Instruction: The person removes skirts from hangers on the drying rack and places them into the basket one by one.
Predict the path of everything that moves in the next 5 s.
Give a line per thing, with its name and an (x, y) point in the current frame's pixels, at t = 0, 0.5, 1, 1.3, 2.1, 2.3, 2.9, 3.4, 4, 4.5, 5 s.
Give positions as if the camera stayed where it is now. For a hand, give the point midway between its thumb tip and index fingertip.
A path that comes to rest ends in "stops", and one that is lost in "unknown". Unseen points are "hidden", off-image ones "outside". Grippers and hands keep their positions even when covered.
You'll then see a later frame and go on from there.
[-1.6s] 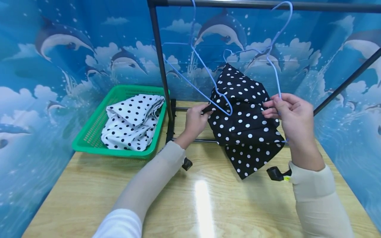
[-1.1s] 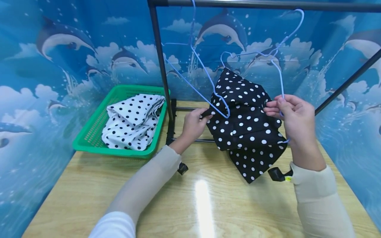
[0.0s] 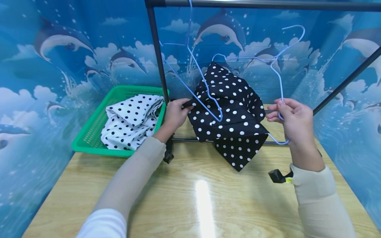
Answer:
black polka-dot skirt: (230, 114) (224, 109) (224, 111) (224, 113) (222, 110) (221, 110) (227, 118) (224, 120) (218, 115) (213, 114) (215, 115)
light blue wire hanger: (261, 80) (258, 83) (257, 84) (255, 84) (255, 87) (254, 87) (254, 85) (251, 86) (252, 88) (247, 90) (247, 88)
left hand: (194, 103) (187, 101) (186, 106) (185, 108) (178, 102) (178, 104) (185, 114) (183, 118) (172, 106) (168, 105) (173, 112)
right hand: (276, 100) (274, 101) (273, 100) (270, 99) (271, 102) (270, 101) (270, 99) (266, 99) (268, 103) (264, 101) (263, 101)

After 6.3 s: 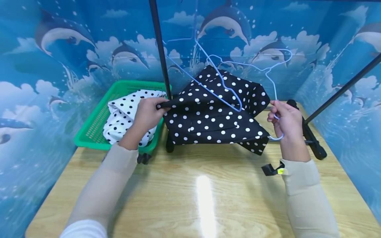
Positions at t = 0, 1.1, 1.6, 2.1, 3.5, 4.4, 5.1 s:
black polka-dot skirt: (215, 111) (214, 117) (212, 113) (213, 114) (202, 113) (190, 109) (182, 108)
light blue wire hanger: (256, 86) (251, 87) (252, 89) (250, 88) (251, 92) (250, 97) (252, 100)
left hand: (169, 105) (166, 111) (163, 105) (167, 116) (153, 96) (136, 83) (124, 78)
right hand: (271, 100) (267, 100) (271, 103) (268, 100) (268, 104) (268, 107) (269, 112)

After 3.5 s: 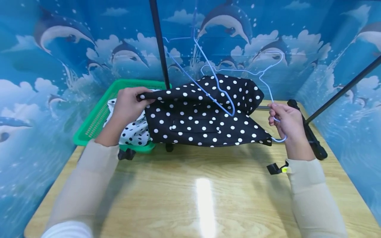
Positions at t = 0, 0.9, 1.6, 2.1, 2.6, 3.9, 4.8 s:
black polka-dot skirt: (202, 112) (190, 108) (182, 108) (174, 110) (168, 113) (146, 106) (107, 106)
light blue wire hanger: (251, 91) (251, 97) (252, 100) (252, 105) (252, 106) (252, 109) (258, 108)
left hand: (152, 95) (135, 82) (124, 77) (116, 74) (108, 80) (66, 46) (21, 16)
right hand: (269, 104) (268, 107) (270, 111) (270, 114) (270, 114) (272, 115) (277, 115)

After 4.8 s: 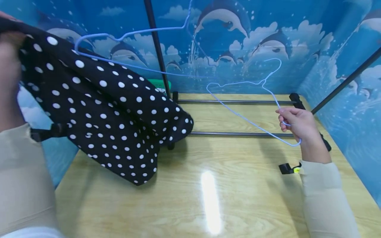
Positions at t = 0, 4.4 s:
light blue wire hanger: (257, 103) (251, 109)
right hand: (277, 110) (268, 117)

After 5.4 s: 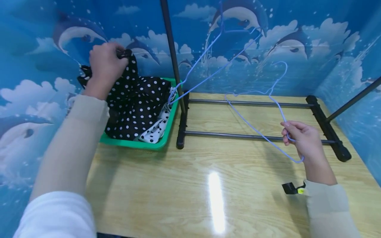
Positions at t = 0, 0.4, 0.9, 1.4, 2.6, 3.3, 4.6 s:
black polka-dot skirt: (131, 99) (139, 103) (133, 104) (136, 105) (138, 105) stops
light blue wire hanger: (264, 112) (265, 107) (268, 88) (270, 83) (271, 70) (269, 69) hidden
left hand: (122, 51) (143, 68) (160, 87) (169, 96) (171, 106) (172, 107) unknown
right hand: (282, 123) (281, 118) (286, 105) (288, 101) (285, 87) (277, 83) unknown

